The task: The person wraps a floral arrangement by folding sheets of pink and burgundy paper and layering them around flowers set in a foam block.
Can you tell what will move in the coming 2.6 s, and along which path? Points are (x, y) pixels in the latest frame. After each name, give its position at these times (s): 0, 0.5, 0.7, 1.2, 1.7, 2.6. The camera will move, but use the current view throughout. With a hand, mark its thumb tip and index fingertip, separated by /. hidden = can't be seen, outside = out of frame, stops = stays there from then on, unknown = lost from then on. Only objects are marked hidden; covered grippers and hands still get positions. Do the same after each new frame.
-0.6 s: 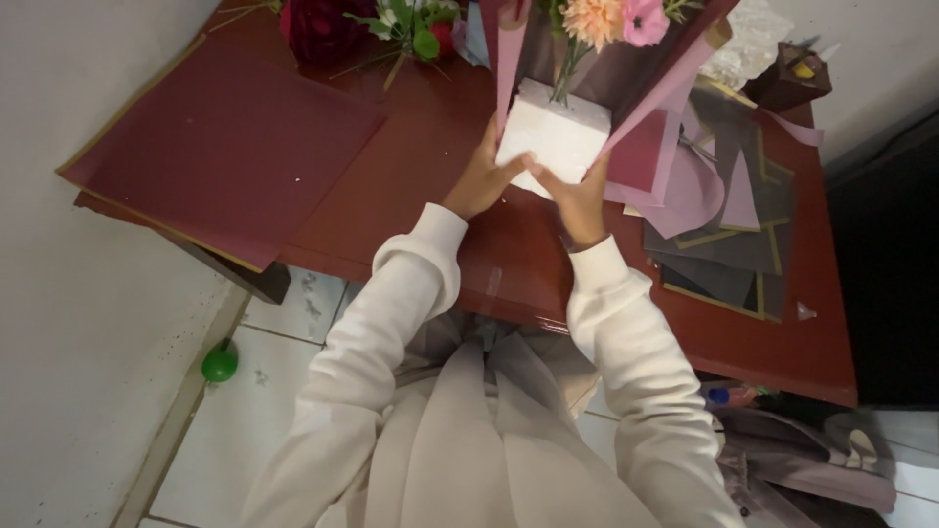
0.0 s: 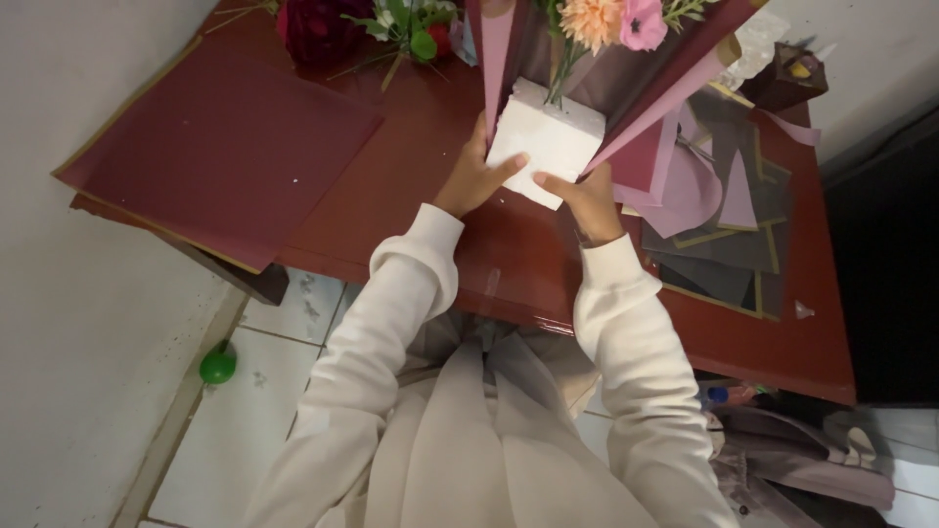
paper-wrapped flower bouquet in foam block: (575, 84) (575, 86) (575, 86) (583, 81) (584, 86) (631, 104)
left hand: (532, 156)/(502, 94) (534, 168)/(502, 97) (535, 168)/(502, 97) (544, 170)/(512, 101) (534, 165)/(495, 104) (531, 170)/(528, 130)
right hand: (528, 180)/(553, 138) (517, 181)/(549, 135) (519, 180)/(550, 136) (533, 172)/(553, 137) (542, 172)/(577, 114) (720, 129)/(708, 156)

